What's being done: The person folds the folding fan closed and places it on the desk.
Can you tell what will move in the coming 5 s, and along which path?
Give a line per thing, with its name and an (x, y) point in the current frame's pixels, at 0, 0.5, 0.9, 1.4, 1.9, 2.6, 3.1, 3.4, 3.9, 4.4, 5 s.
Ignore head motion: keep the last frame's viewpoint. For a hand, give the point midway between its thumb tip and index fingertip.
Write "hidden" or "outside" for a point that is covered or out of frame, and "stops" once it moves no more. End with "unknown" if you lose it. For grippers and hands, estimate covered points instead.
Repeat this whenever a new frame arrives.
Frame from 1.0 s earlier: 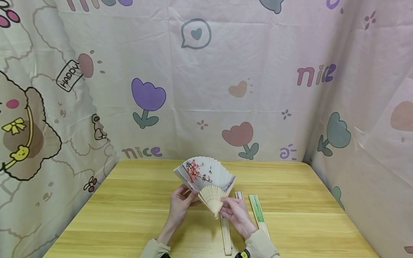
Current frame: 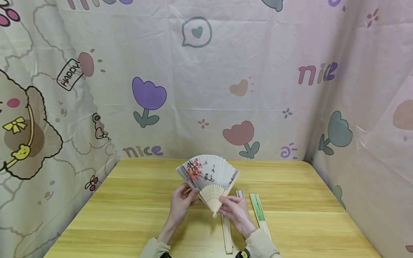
white folding fan with red blossoms: (209, 182) (210, 182) (209, 182) (209, 183) (208, 185) (209, 186) (208, 187) (208, 188) stops
right hand: (216, 200) (216, 201) (213, 203) (212, 204) (210, 205) (211, 207) (209, 208) (209, 209) stops

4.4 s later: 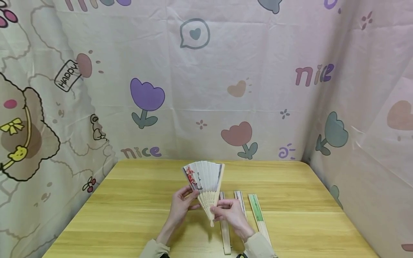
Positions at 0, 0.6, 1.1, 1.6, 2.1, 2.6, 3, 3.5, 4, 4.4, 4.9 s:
white folding fan with red blossoms: (206, 190) (206, 191) (205, 192) (207, 193) (205, 194) (204, 195) (203, 195) (203, 196) stops
right hand: (206, 211) (206, 212) (206, 209) (207, 210) (206, 210) (204, 214) (203, 214) (204, 214) (202, 218) stops

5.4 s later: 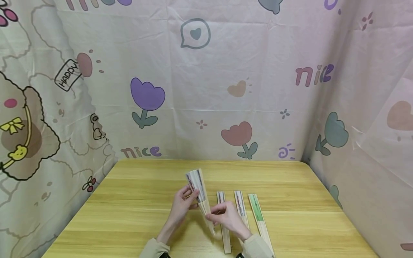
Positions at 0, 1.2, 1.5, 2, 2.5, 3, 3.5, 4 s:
white folding fan with red blossoms: (201, 199) (201, 201) (201, 202) (201, 204) (200, 207) (200, 212) (202, 216) (203, 219)
left hand: (194, 190) (194, 191) (194, 191) (195, 193) (193, 191) (192, 192) (195, 194) (196, 198)
right hand: (201, 219) (201, 224) (201, 226) (200, 226) (199, 225) (199, 232) (201, 235) (203, 235)

